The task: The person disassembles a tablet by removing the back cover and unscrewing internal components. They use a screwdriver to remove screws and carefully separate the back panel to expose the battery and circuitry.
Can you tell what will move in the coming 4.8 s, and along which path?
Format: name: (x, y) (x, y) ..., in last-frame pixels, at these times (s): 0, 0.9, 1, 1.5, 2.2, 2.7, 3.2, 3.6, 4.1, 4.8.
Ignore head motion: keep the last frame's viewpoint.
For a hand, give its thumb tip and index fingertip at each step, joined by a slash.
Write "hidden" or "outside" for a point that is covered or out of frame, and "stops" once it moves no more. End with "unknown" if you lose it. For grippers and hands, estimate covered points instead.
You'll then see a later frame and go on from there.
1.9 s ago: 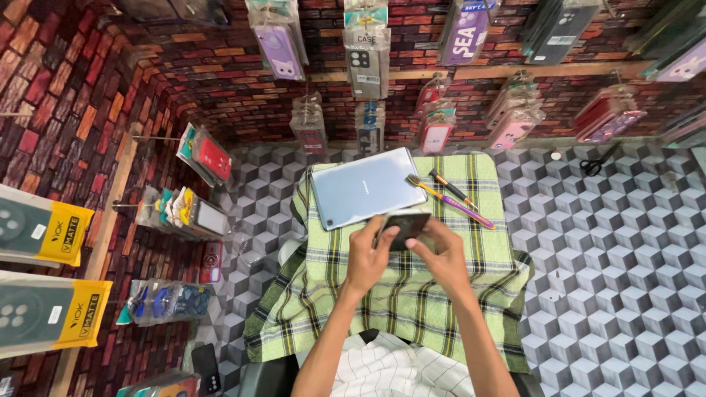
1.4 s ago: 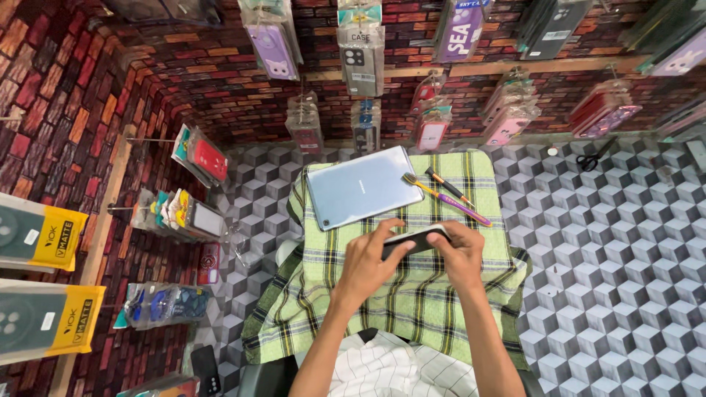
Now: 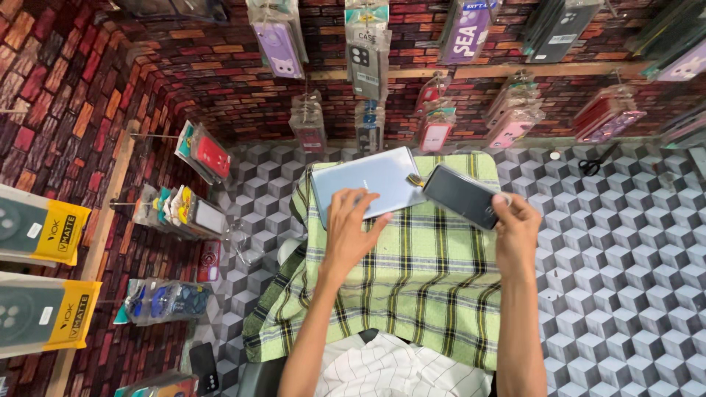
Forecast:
black and white smartphone: (462, 197) (467, 176) stops
tablet body with battery: (368, 186) (372, 185) (372, 186) (361, 206) (390, 236) (390, 236) (397, 232) (398, 234) (401, 236) (397, 231)
grey tablet back cover: (368, 186) (372, 185) (372, 186) (361, 206) (390, 236) (390, 236) (397, 231) (398, 233) (401, 235) (397, 230)
left hand: (389, 218)/(377, 196) (382, 228)/(370, 156) (380, 228)/(368, 155) (369, 249)/(353, 178) (387, 276)/(407, 206) (360, 277)/(384, 199) (362, 262)/(382, 209) (372, 268)/(386, 217) (399, 277)/(419, 230) (393, 270)/(417, 231)
right hand: (497, 198)/(491, 196) (485, 179)/(497, 167) (479, 183)/(493, 170) (440, 210)/(445, 186) (411, 285)/(404, 221) (421, 280)/(405, 216) (427, 268)/(415, 224) (428, 270)/(417, 229) (440, 278)/(426, 242) (442, 273)/(434, 237)

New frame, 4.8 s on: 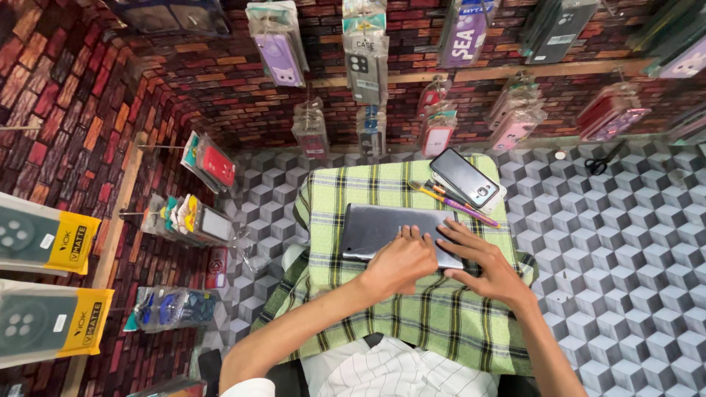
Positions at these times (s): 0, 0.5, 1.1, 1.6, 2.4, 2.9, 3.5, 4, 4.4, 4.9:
tablet body with battery: (400, 235) (398, 228) (391, 221) (393, 210) (388, 193) (381, 196) (385, 204) (403, 220) (417, 218) (419, 218)
grey tablet back cover: (400, 234) (398, 226) (393, 218) (395, 206) (390, 192) (385, 195) (387, 204) (405, 220) (420, 218) (422, 218)
left hand: (397, 274)/(421, 234) (404, 259)/(421, 228) (358, 218)/(346, 196) (368, 203)/(345, 157) (401, 224)/(373, 155) (401, 244)/(370, 164) (405, 246)/(386, 180) (419, 271)/(375, 174) (427, 273)/(385, 172) (430, 274)/(386, 171)
right hand: (447, 276)/(438, 240) (445, 260)/(442, 238) (442, 247)/(442, 235) (439, 251)/(437, 237) (410, 223)/(403, 196) (397, 231)/(393, 207) (402, 246)/(389, 214) (418, 168)/(398, 184) (420, 151)/(410, 173) (424, 147)/(412, 170)

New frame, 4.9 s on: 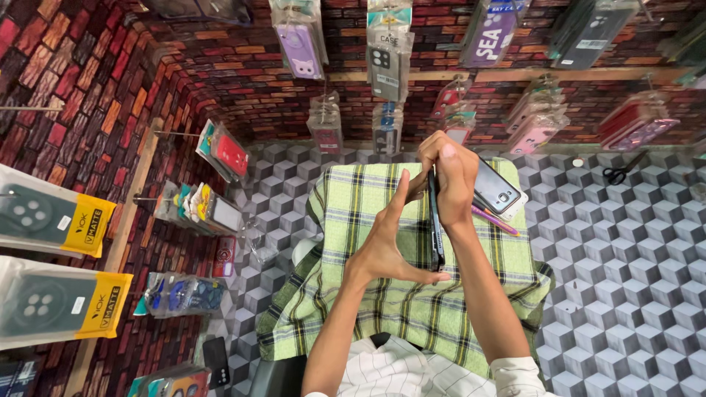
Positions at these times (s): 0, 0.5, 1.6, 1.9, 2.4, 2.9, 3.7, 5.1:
tablet body with battery: (435, 221) (436, 222) (445, 223) (448, 226) (459, 230) (451, 228) (381, 197) (373, 202)
grey tablet back cover: (438, 221) (439, 222) (448, 221) (452, 224) (466, 226) (458, 224) (383, 189) (377, 196)
left hand: (442, 277)/(403, 171) (442, 281)/(406, 171) (449, 282)/(416, 174) (450, 283)/(423, 173) (437, 275)/(449, 171) (430, 269)/(466, 180) (378, 203)/(367, 169) (366, 207)/(369, 176)
right hand: (446, 148)/(430, 171) (448, 152)/(438, 171) (460, 248)/(444, 236) (448, 252)/(445, 242) (461, 254)/(462, 244) (459, 242)/(463, 231) (427, 237)/(419, 213) (436, 254)/(430, 222)

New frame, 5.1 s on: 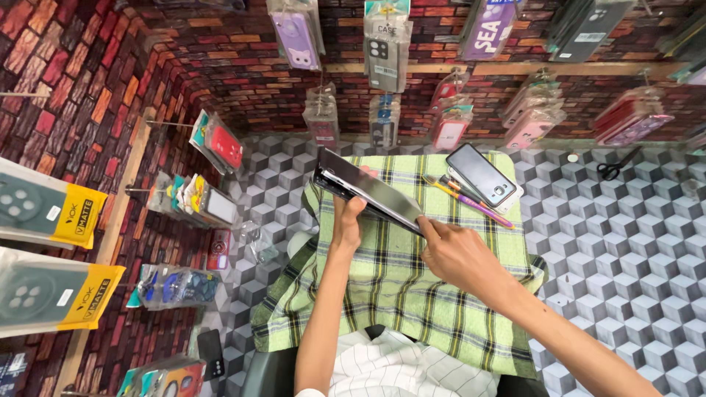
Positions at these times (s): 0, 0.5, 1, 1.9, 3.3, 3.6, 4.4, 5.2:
tablet body with battery: (370, 195) (371, 197) (368, 200) (381, 205) (358, 223) (356, 226) (365, 230) (445, 224)
grey tablet back cover: (373, 189) (374, 190) (372, 194) (384, 198) (408, 167) (401, 167) (341, 187) (341, 187)
left hand: (362, 200)/(365, 169) (360, 196)/(363, 169) (356, 196)/(369, 176) (392, 219)/(380, 198) (353, 229)/(344, 208) (350, 231)/(344, 209) (361, 232)/(352, 211) (393, 232)/(392, 231)
right hand: (431, 247)/(426, 216) (435, 253)/(423, 215) (429, 252)/(422, 221) (435, 255)/(428, 222) (439, 211)/(440, 210) (438, 205)/(443, 180) (409, 203)/(408, 192) (486, 236)/(478, 213)

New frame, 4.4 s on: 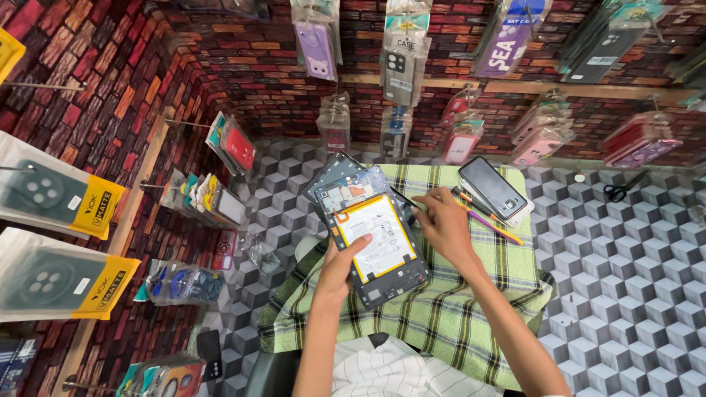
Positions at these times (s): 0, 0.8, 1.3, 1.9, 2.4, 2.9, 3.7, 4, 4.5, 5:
tablet body with battery: (372, 237) (451, 236) (469, 267) (443, 259) (448, 264) (452, 253) (431, 250) stops
grey tablet back cover: (351, 187) (351, 187) (364, 191) (379, 176) (384, 179) (390, 226) (426, 253) (426, 254) (427, 254) hidden
yellow and purple toothbrush: (480, 218) (480, 218) (480, 218) (480, 218) (480, 218) (504, 221) stops
left hand: (368, 239)/(360, 218) (400, 241)/(398, 240) (393, 222)/(394, 199) (395, 203)/(399, 183) (370, 191)/(343, 153) (379, 252)/(363, 217) (410, 291)/(389, 215) (412, 290)/(388, 215) (410, 293)/(387, 211) (390, 284)/(393, 199)
right hand: (417, 213)/(417, 202) (492, 250)/(484, 227) (511, 259)/(497, 245) (477, 239)/(470, 226) (470, 242)/(481, 244) (475, 230)/(483, 238) (444, 229)/(455, 222) (445, 230)/(455, 221) (454, 230)/(461, 221) (499, 213)/(501, 204)

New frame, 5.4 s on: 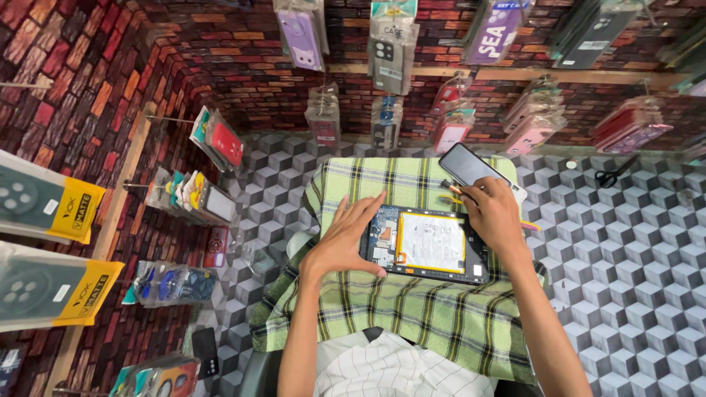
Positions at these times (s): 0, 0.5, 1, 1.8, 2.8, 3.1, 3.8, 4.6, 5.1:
black and orange screwdriver: (463, 193) (464, 191) (438, 194) (417, 214) (399, 223) stops
right hand: (463, 199)/(464, 191) (466, 192)/(465, 186) (438, 197)/(453, 173) (420, 220)/(432, 201) (406, 232)/(412, 207) (397, 245)/(407, 206) (401, 229)/(407, 193) stops

